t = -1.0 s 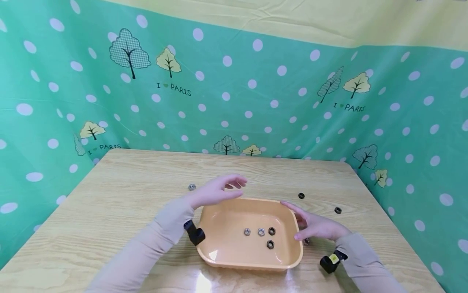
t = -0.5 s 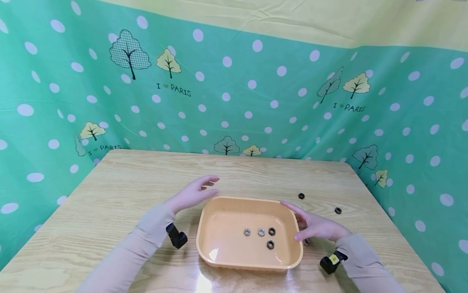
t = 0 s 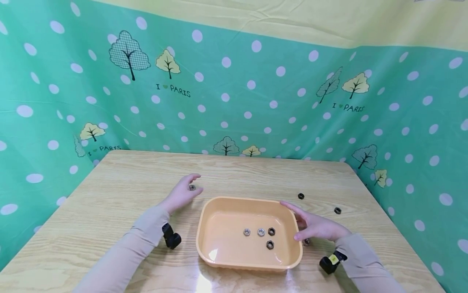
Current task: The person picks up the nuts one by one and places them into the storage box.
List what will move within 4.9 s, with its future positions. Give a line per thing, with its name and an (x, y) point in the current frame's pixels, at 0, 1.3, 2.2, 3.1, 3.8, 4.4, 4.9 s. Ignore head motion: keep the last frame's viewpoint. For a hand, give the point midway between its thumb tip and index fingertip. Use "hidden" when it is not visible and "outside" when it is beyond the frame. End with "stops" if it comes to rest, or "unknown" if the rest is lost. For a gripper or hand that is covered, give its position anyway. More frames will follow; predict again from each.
large silver hex nut: (192, 187) (192, 188) (192, 188) (192, 189) (192, 186) (195, 184) (200, 180)
left hand: (197, 182) (188, 190) (188, 190) (188, 192) (188, 189) (191, 186) (196, 184)

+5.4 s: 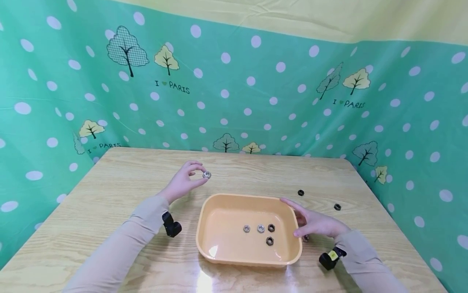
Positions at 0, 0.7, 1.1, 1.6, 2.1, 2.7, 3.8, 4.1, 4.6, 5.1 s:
large silver hex nut: (207, 175) (220, 178) (223, 180) (231, 185) (237, 191) (241, 202) (257, 228) (256, 232) (253, 237) (253, 238)
left hand: (204, 177) (217, 180) (221, 183) (228, 187) (234, 194) (238, 207) (253, 232) (252, 236) (251, 243) (250, 242)

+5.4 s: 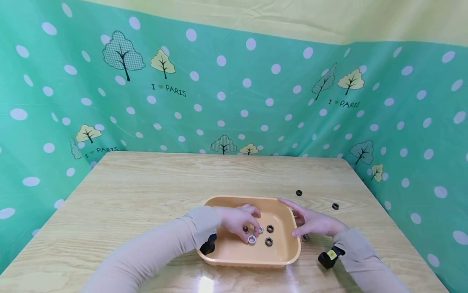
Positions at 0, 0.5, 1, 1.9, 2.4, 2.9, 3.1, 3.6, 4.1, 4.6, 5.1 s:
left hand: (248, 243) (251, 241) (255, 221) (217, 196) (205, 203) (206, 208) stops
right hand: (283, 217) (283, 218) (283, 218) (282, 217) (282, 217) (282, 217) (283, 216) (284, 215) (295, 207) (321, 192) (338, 199)

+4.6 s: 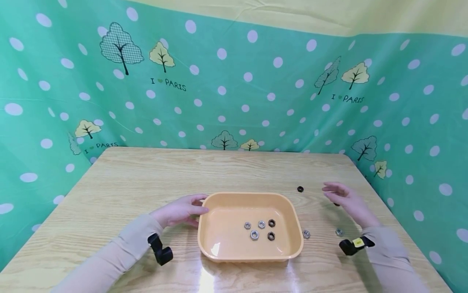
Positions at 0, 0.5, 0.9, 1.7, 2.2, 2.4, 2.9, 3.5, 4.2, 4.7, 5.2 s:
black hex nut: (336, 203) (336, 203) (336, 203) (338, 203) (337, 202) (337, 203) (337, 203) (342, 198) (332, 189) (321, 186) (310, 185)
right hand: (323, 189) (341, 196) (340, 200) (337, 205) (337, 206) (337, 207) (337, 208) (341, 202) (331, 191) (319, 188) (308, 189)

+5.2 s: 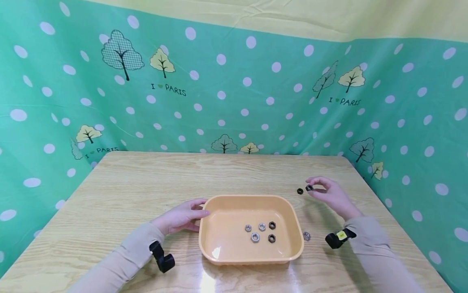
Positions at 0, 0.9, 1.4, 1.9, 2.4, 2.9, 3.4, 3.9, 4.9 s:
black hex nut: (309, 187) (295, 183) (276, 179) (251, 189) (237, 203) (231, 221) (231, 226) stops
right hand: (308, 190) (293, 185) (275, 182) (249, 192) (234, 206) (229, 225) (228, 230) (231, 231) (232, 232)

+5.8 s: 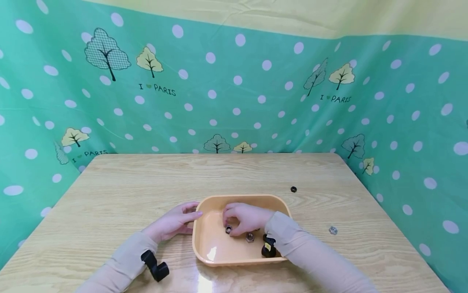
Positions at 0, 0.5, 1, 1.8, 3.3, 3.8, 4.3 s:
right hand: (224, 234) (224, 233) (224, 225) (246, 193) (295, 183) (294, 190) (294, 191)

